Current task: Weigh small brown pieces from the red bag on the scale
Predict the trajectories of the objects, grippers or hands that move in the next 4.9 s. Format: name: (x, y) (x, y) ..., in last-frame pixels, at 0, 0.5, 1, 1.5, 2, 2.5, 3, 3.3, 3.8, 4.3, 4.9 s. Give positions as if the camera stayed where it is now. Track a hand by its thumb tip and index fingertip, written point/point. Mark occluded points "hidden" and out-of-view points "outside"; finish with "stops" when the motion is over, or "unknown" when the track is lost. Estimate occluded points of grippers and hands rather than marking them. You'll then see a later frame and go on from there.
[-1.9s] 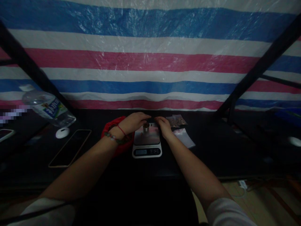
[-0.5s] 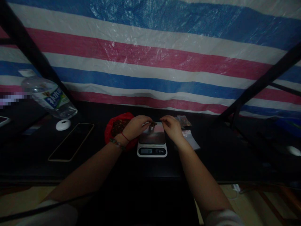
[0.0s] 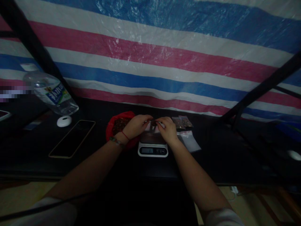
left hand: (149, 122)/(153, 119) (137, 117)/(138, 117) (136, 126)/(137, 127) (132, 126)/(133, 124) (136, 130)/(137, 128) (135, 131)/(137, 130) (140, 126)/(142, 126) (149, 136)/(152, 137) (144, 126)/(146, 127) (133, 129)/(134, 128) (133, 131)/(133, 131)
right hand: (157, 123)/(155, 122) (159, 121)/(156, 120) (160, 123)/(157, 123) (159, 128)/(159, 129) (165, 121)/(163, 123) stops

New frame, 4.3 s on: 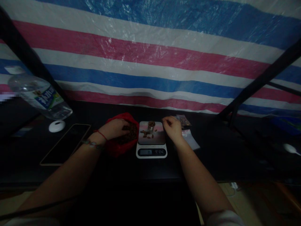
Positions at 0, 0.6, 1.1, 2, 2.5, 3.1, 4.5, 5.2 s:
left hand: (130, 131)/(131, 130) (130, 133)/(131, 132) (128, 131)/(131, 132) (137, 128)/(140, 128) (144, 134)/(147, 134) (139, 132)/(146, 133) (127, 128)/(129, 129) (146, 132)/(148, 132)

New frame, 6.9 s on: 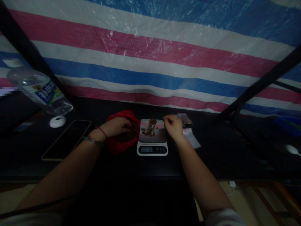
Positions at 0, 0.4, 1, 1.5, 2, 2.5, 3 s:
left hand: (130, 130)/(132, 129) (129, 127)/(131, 128) (132, 124)/(134, 124) (145, 130)/(149, 129) (146, 130)/(149, 129) (147, 132)/(150, 130) (140, 124)/(143, 122)

